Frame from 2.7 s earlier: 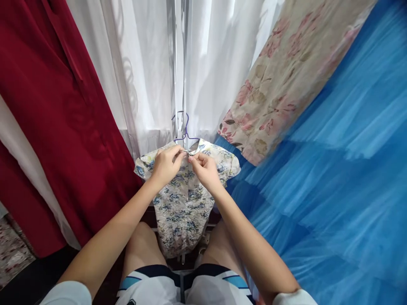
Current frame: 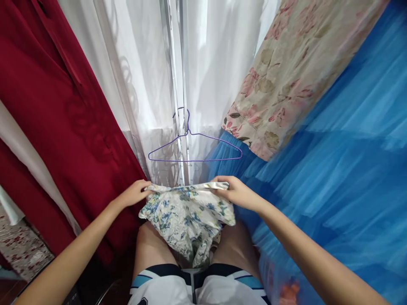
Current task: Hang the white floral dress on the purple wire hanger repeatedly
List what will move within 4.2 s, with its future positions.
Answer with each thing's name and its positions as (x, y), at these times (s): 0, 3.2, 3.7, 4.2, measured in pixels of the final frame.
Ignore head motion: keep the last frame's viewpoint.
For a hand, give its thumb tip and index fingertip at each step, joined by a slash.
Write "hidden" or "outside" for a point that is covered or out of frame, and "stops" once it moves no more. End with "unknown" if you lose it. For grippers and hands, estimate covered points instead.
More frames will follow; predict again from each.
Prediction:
white floral dress: (188, 216) hidden (174, 193) (177, 193)
purple wire hanger: (192, 146) hidden (185, 151) (177, 149)
right hand: (213, 191)/(210, 187) (213, 236)/(193, 234) (186, 204)/(189, 210) (183, 218)/(189, 227)

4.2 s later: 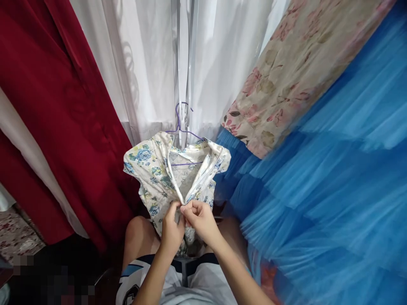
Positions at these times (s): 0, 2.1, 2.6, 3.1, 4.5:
white floral dress: (177, 185) (204, 232) (223, 232) (200, 189) (189, 190)
left hand: (184, 214)/(183, 209) (206, 201)/(211, 200) (207, 245)/(204, 240) (173, 188)/(171, 193) (158, 142)/(158, 140)
right hand: (182, 208)/(187, 216) (211, 219)/(198, 220) (232, 214)/(233, 216) (217, 141)/(216, 143) (242, 153)/(225, 154)

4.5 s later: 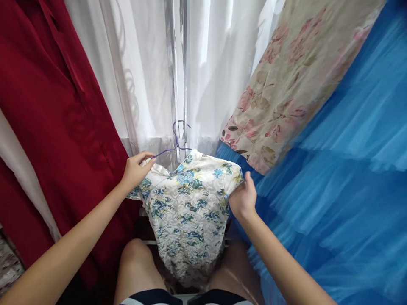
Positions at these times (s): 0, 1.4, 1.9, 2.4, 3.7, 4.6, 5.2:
white floral dress: (188, 212) (179, 208) (179, 210) (179, 212) (188, 216) (209, 209) (205, 269)
purple wire hanger: (177, 152) (199, 148) (191, 158) stops
left hand: (154, 160)/(155, 157) (128, 189)/(149, 183) unknown
right hand: (243, 170)/(225, 170) (228, 176)/(234, 166) (231, 203)/(234, 196) (187, 227)/(191, 239) (192, 169)/(194, 176) (222, 213)/(224, 217) (210, 250)/(202, 240)

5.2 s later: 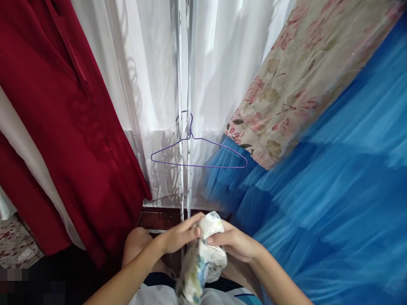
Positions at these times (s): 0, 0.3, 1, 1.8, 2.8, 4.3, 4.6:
white floral dress: (203, 257) (207, 250) (178, 224) (180, 209) (186, 201) hidden hidden
purple wire hanger: (195, 152) (195, 152) (195, 152) (195, 152) (188, 143) hidden hidden
left hand: (207, 236)/(213, 229) (183, 245)/(176, 247) unknown
right hand: (209, 240)/(202, 230) (228, 244)/(213, 229) (215, 190)/(210, 180) (218, 174)/(223, 158) (228, 159)/(215, 161) (260, 245)/(234, 231) (233, 229)/(219, 227)

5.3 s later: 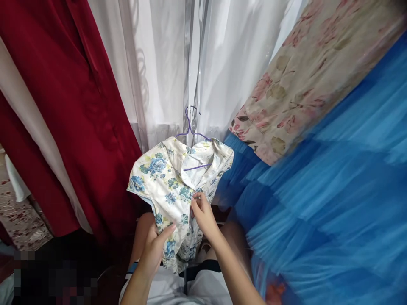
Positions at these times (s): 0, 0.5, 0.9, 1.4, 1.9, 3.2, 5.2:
white floral dress: (178, 191) (182, 191) (189, 184) (182, 183) (185, 187) (211, 218) (174, 207)
purple wire hanger: (192, 144) (189, 146) (189, 146) (189, 146) (189, 146) (189, 146) (144, 148)
left hand: (172, 223)/(169, 209) (165, 216)/(160, 205) (188, 222)/(187, 229) (194, 217)/(197, 212) (171, 138)/(174, 140) (189, 215)/(183, 218) (157, 129)/(158, 148)
right hand: (190, 200)/(191, 201) (193, 217)/(195, 226) (189, 202)/(192, 213) (191, 151)/(192, 158) (190, 166)/(193, 172) (241, 185)/(244, 188) (197, 173)/(189, 153)

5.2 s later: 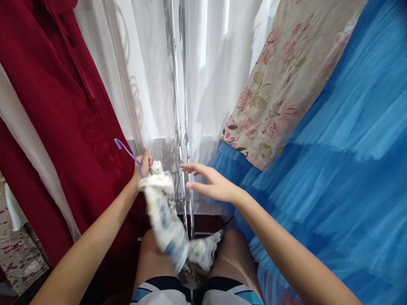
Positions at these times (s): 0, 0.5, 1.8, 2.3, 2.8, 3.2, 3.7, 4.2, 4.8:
white floral dress: (170, 222) (180, 198) (184, 202) (185, 203) (193, 197) (189, 196) (188, 199) (191, 191) (209, 198)
purple wire hanger: (138, 165) (201, 150) (190, 156) stops
left hand: (149, 147)/(152, 164) (150, 158)/(166, 162) (166, 211)/(163, 204) (167, 210)/(164, 205) (188, 227)/(186, 218) (191, 231)/(193, 235) (179, 179)/(183, 169) (154, 149)/(157, 153) (176, 181)/(179, 186)
right hand: (187, 186)/(179, 167) (220, 180)/(225, 159) (184, 215)/(186, 221) (186, 217)/(189, 223) (186, 226)/(191, 231) (196, 177)/(198, 183) (194, 165)/(197, 172) (189, 175)/(193, 180) (201, 205)/(204, 196)

